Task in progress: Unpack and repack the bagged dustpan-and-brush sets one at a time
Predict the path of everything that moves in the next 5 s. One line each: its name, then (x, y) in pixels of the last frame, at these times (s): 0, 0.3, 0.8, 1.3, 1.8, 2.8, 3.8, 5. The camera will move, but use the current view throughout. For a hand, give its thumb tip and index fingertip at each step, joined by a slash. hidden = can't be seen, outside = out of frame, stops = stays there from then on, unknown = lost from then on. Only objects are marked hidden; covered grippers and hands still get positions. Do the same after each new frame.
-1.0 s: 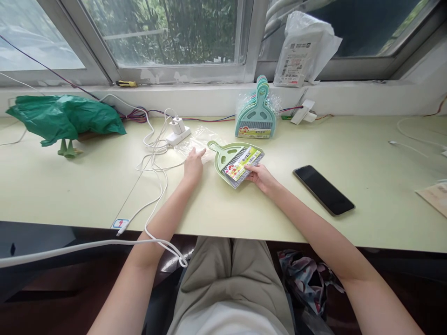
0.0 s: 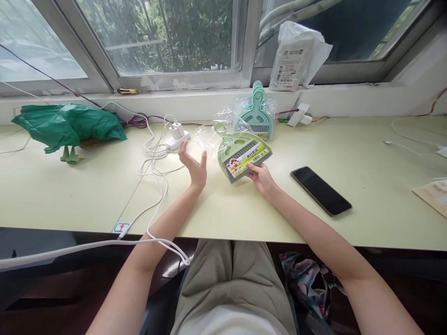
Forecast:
green dustpan-and-brush set: (242, 154) (239, 154) (241, 152) (241, 151) (243, 150) (242, 152) (237, 155) (229, 165)
clear plastic bag: (220, 136) (226, 134) (234, 136) (234, 136) (234, 137) (233, 140) (228, 145) (218, 156)
left hand: (202, 152)/(190, 139) (209, 149)/(212, 143) (226, 163)/(230, 156) (233, 169)/(232, 156) (234, 169)/(229, 155) (232, 172)/(236, 166) (233, 173)/(240, 164) (231, 171)/(239, 159)
right hand: (247, 163)/(248, 161) (245, 164)/(244, 160) (244, 164)/(243, 162) (246, 162)/(246, 160) (247, 162)/(247, 159) (245, 163)/(245, 161) (241, 167)/(239, 164) (235, 173)/(233, 170)

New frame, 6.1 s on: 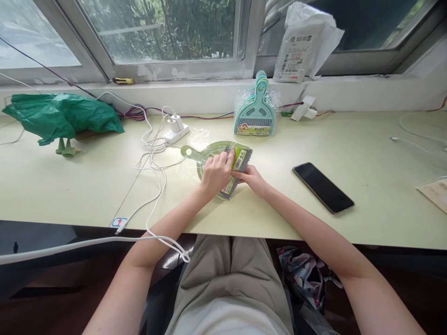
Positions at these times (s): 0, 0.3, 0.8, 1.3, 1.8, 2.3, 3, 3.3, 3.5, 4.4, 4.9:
green dustpan-and-brush set: (223, 166) (226, 162) (227, 161) (249, 142) (247, 143) stops
clear plastic bag: (213, 157) (215, 153) (217, 150) (242, 129) (239, 130) (239, 130) (238, 130) (239, 130) (242, 132) (246, 143) (245, 144)
left hand: (227, 164)/(233, 150) (228, 163)/(236, 150) (230, 164)/(237, 151) (241, 163)/(220, 134) (235, 159)/(216, 137) (233, 160)/(216, 137) (234, 160)/(216, 137) (235, 160)/(216, 137) (228, 154)/(216, 139) (235, 158)/(236, 150) (234, 160)/(233, 152)
right hand: (231, 173)/(229, 170) (234, 171)/(232, 167) (234, 170)/(233, 166) (250, 155)/(249, 151) (249, 156)/(248, 152) stops

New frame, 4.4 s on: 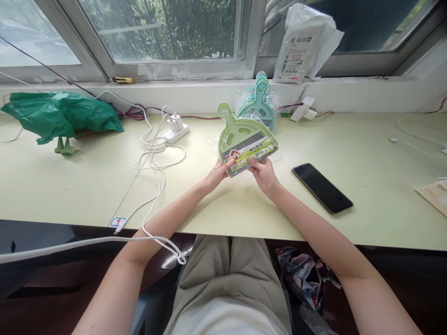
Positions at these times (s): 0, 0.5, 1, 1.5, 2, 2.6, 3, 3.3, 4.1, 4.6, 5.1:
green dustpan-and-brush set: (246, 143) (244, 143) (244, 142) (244, 141) (245, 142) (244, 142) (244, 142) (244, 142) (226, 141) (230, 145) (233, 148)
clear plastic bag: (246, 143) (244, 144) (244, 143) (244, 143) (245, 144) (244, 143) (244, 144) (244, 144) (227, 146) (229, 153) (232, 148)
left hand: (234, 158)/(235, 150) (234, 160)/(232, 152) (234, 160)/(231, 153) (236, 161)/(231, 151) (236, 161)/(231, 153) (235, 161)/(230, 153) (235, 161)/(230, 153) (236, 161)/(230, 152) (214, 155)/(214, 147) unknown
right hand: (247, 158)/(248, 152) (246, 158)/(247, 155) (251, 155)/(249, 154) (247, 159)/(246, 155) (247, 159)/(246, 155) (249, 155)/(247, 153) (250, 155)/(247, 152) (250, 155)/(248, 153) (267, 149)/(261, 145) (252, 156)/(248, 146) (257, 151)/(251, 152)

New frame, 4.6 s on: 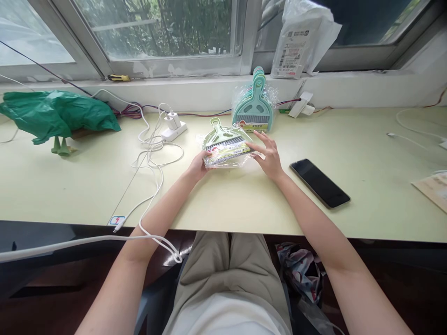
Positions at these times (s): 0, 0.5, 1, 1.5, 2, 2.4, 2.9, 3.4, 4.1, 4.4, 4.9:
green dustpan-and-brush set: (227, 142) (231, 145) (232, 146) (234, 146) (234, 145) (233, 139) (236, 139) (236, 141) (233, 142) (232, 142) (253, 120)
clear plastic bag: (227, 150) (230, 145) (231, 146) (234, 147) (234, 146) (233, 139) (236, 140) (236, 142) (233, 143) (232, 143) (253, 122)
right hand: (249, 153)/(245, 143) (254, 148)/(249, 149) (255, 149)/(251, 150) (253, 151)/(254, 139) (253, 151)/(253, 142) (254, 149)/(256, 141) (247, 153)/(257, 141) (247, 154)/(257, 142) (250, 155)/(252, 141) (252, 155)/(253, 140) (270, 140)/(272, 128)

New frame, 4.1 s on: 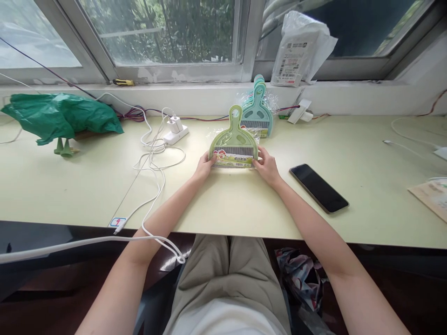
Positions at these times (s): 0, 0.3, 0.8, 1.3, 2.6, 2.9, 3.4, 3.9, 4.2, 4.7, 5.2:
green dustpan-and-brush set: (234, 146) (233, 146) (254, 125) stops
clear plastic bag: (234, 147) (233, 147) (254, 126) stops
left hand: (218, 154)/(219, 153) (218, 155)/(218, 155) (215, 155)/(219, 155) (216, 157)/(221, 158) (218, 161)/(223, 163) (218, 162)/(223, 163) (218, 162)/(223, 164) (218, 162)/(223, 164) (218, 162)/(223, 164) (208, 157)/(213, 157) (214, 162)/(218, 163)
right hand: (250, 159)/(253, 145) (253, 159)/(253, 144) (270, 145)/(272, 133) (270, 136)/(272, 126) (260, 137)/(272, 130) (261, 135)/(270, 132) (261, 133)/(271, 132) (261, 133)/(273, 131) (282, 130)/(282, 131) (272, 139)/(269, 143) (246, 163)/(247, 166)

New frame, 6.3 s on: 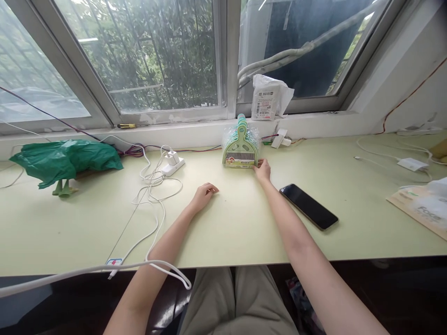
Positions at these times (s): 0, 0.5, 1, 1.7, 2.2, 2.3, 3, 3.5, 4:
green dustpan-and-brush set: (240, 153) (225, 174) (219, 182) (221, 177) (230, 181) (229, 181) (249, 168) (239, 175) (228, 181)
clear plastic bag: (240, 154) (225, 175) (219, 183) (221, 179) (229, 184) (228, 184) (198, 176) (184, 172) (184, 175)
left hand: (210, 192)/(218, 193) (208, 180)/(206, 174) (212, 181)/(211, 181) (208, 178)/(210, 179) (212, 183)/(214, 181) (211, 184)/(212, 181) (180, 178)/(178, 176) (188, 175)/(187, 171) (213, 183)/(214, 181)
right hand: (253, 166)/(258, 162) (241, 181)/(240, 177) (231, 196)/(227, 194) (233, 185)/(233, 183) (242, 181)/(243, 176) (241, 181)/(243, 176) (259, 172)/(260, 167) (251, 177)/(252, 173) (242, 177)/(241, 182)

